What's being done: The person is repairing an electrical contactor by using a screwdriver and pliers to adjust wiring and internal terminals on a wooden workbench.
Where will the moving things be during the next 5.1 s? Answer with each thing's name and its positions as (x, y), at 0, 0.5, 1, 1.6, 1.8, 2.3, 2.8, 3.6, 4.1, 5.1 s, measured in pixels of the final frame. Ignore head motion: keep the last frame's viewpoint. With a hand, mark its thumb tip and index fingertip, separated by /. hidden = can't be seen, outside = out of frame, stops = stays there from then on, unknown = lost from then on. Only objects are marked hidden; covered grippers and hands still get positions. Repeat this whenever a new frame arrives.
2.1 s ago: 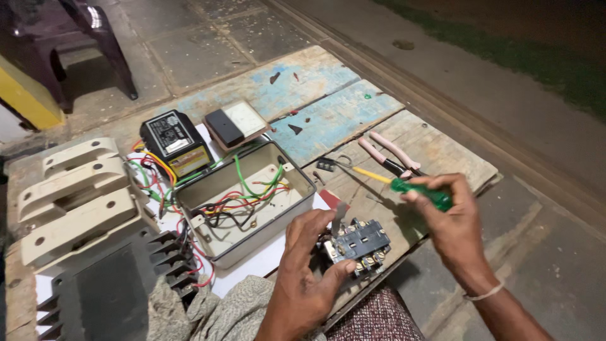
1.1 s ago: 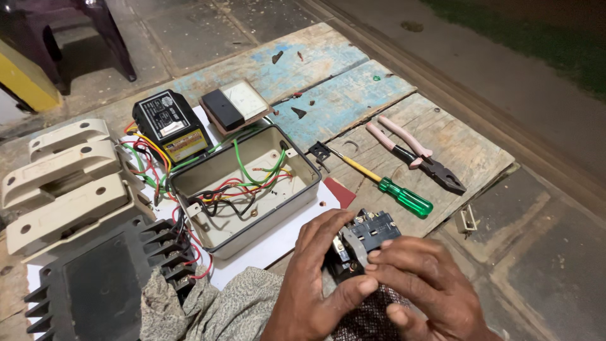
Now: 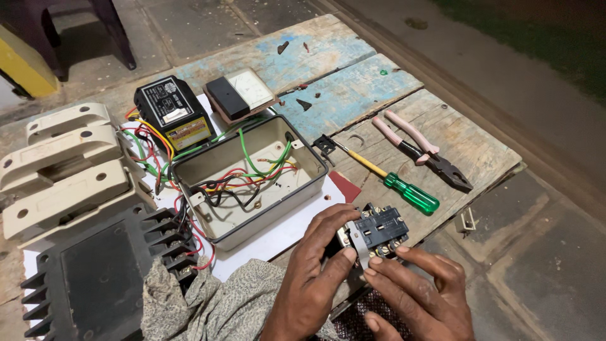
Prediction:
black electrical contactor with metal lever: (371, 236) (373, 236) (373, 235) (381, 242) (384, 250) (377, 253) stops
left hand: (351, 256)/(357, 218) (352, 255)/(359, 218) (355, 259)/(359, 218) (362, 271)/(368, 229) (364, 290)/(373, 243) (382, 299)/(346, 202) (393, 313)/(339, 211) (385, 313)/(343, 214) (388, 312)/(341, 210) (387, 311)/(338, 207)
right hand: (362, 312)/(368, 277) (364, 305)/(370, 277) (364, 286)/(370, 269) (384, 278)/(418, 218) (379, 292)/(405, 230) (386, 307)/(401, 220) (392, 308)/(405, 218) (383, 305)/(407, 224) (387, 303)/(403, 215) (377, 306)/(407, 221)

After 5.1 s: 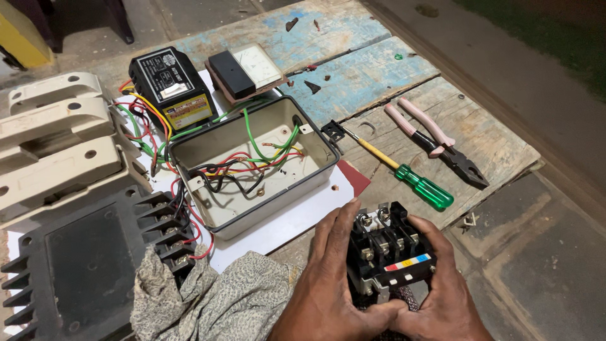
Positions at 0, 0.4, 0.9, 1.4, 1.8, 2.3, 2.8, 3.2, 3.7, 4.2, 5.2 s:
black electrical contactor with metal lever: (388, 252) (388, 250) (389, 248) (389, 245) (387, 245) (385, 238) (380, 243) (383, 239) stops
left hand: (397, 313)/(348, 201) (397, 307)/(351, 198) (399, 307)/(352, 199) (399, 301)/(348, 200) (412, 304)/(350, 201) (383, 283)/(337, 205) (372, 285)/(348, 210) (374, 284)/(348, 205) stops
right hand: (382, 305)/(419, 219) (383, 300)/(420, 214) (390, 298)/(419, 207) (388, 298)/(415, 205) (376, 315)/(435, 269) (399, 298)/(412, 281) (430, 257)/(432, 232) (401, 268)/(403, 205) (400, 264)/(395, 206) (399, 267)/(393, 205) (407, 251)/(397, 203)

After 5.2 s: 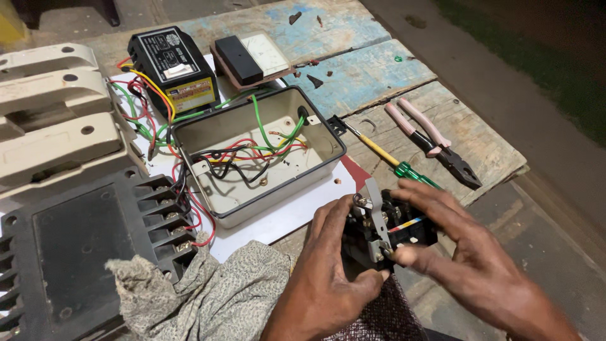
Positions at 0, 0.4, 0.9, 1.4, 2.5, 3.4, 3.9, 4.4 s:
black electrical contactor with metal lever: (386, 229) (382, 228) (384, 227) (382, 226) (390, 236) (394, 246) stops
left hand: (380, 272)/(351, 199) (374, 268)/(346, 194) (376, 270)/(346, 196) (397, 267)/(345, 193) (407, 306)/(353, 197) (408, 300)/(370, 208) (403, 299)/(373, 206) (407, 301)/(373, 203)
right hand: (409, 243)/(398, 197) (448, 232)/(407, 253) (391, 286)/(404, 246) (390, 277)/(403, 228) (387, 294)/(414, 204) (379, 298)/(417, 218) (380, 296)/(416, 214) (378, 297)/(412, 217)

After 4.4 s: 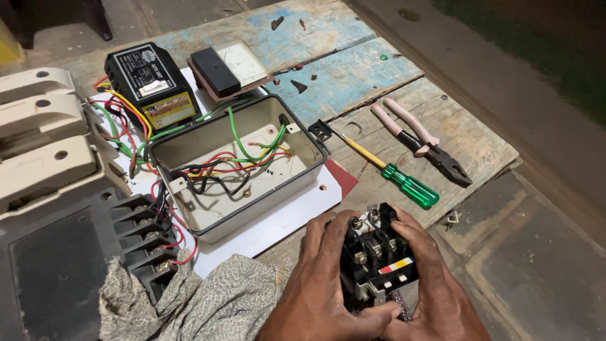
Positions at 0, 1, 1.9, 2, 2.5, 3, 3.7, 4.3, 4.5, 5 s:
black electrical contactor with metal lever: (379, 254) (378, 250) (373, 241) (373, 240) (366, 228) (358, 246) (363, 235) (367, 236) (360, 239) (369, 251)
pink-handled pliers: (427, 147) (427, 147) (427, 147) (427, 147) (427, 147) (427, 147) (428, 137) (497, 196) (453, 184) (436, 187)
left hand: (393, 312)/(356, 212) (394, 307)/(349, 207) (390, 284)/(329, 203) (385, 280)/(333, 204) (356, 253)/(336, 202) (360, 266)/(345, 205) (368, 263)/(314, 195) (374, 263)/(337, 209) (375, 261)/(341, 205) (363, 268)/(365, 211)
right hand: (366, 307)/(398, 223) (391, 304)/(393, 213) (373, 293)/(393, 225) (367, 292)/(387, 233) (381, 272)/(388, 247) (335, 201)/(337, 176) (426, 145)/(427, 143) outside/(550, 95) (581, 69)/(522, 23) (555, 104)/(519, 44)

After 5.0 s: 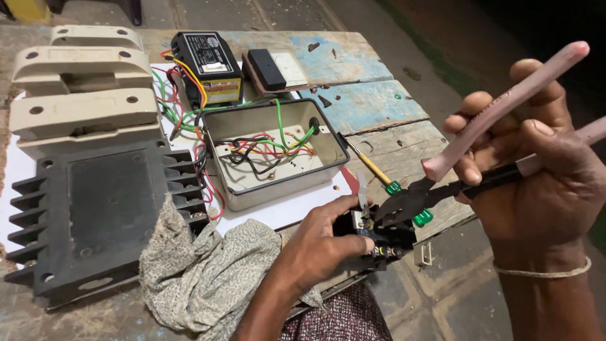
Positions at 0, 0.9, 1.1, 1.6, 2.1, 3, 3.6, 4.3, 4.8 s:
black electrical contactor with metal lever: (375, 237) (380, 234) (388, 231) (382, 223) (383, 222) (385, 224) (383, 222) (379, 223) (379, 224)
pink-handled pliers: (445, 184) (446, 192) (465, 200) (484, 211) (483, 216) (487, 218) (484, 217) (477, 217) (477, 217)
left hand: (370, 246)/(374, 205) (385, 250)/(365, 202) (397, 250)/(382, 203) (392, 246)/(380, 200) (397, 245)/(384, 201) (397, 244)/(384, 201) (396, 242)/(381, 201) stops
right hand: (542, 128)/(523, 86) outside/(518, 156) outside/(568, 178) outside/(597, 199) outside/(586, 213) (590, 180)/(582, 226) (598, 183)/(582, 229) (595, 186)/(575, 233) (599, 183)/(578, 229)

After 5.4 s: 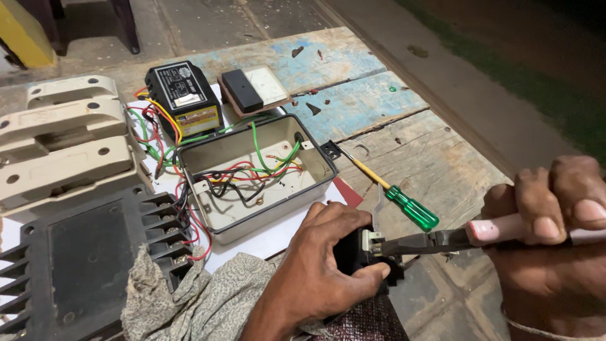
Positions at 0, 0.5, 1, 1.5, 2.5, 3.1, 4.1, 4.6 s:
black electrical contactor with metal lever: (367, 252) (365, 252) (365, 250) (374, 251) (362, 270) (362, 271) (367, 273) (367, 272)
pink-handled pliers: (478, 234) (466, 224) (494, 166) (435, 166) (424, 173) stops
left hand: (379, 275)/(366, 224) (374, 276)/(365, 226) (367, 265)/(356, 215) (375, 266)/(359, 215) (370, 292)/(342, 248) (366, 297)/(342, 249) (379, 305)/(341, 250) (379, 301)/(340, 246)
right hand: outside/(596, 244) outside/(582, 192) (525, 74)/(497, 96) (377, 163)/(392, 146) (364, 290)/(368, 272) (366, 292)/(373, 281) (363, 275)/(357, 237) (361, 274)/(354, 238)

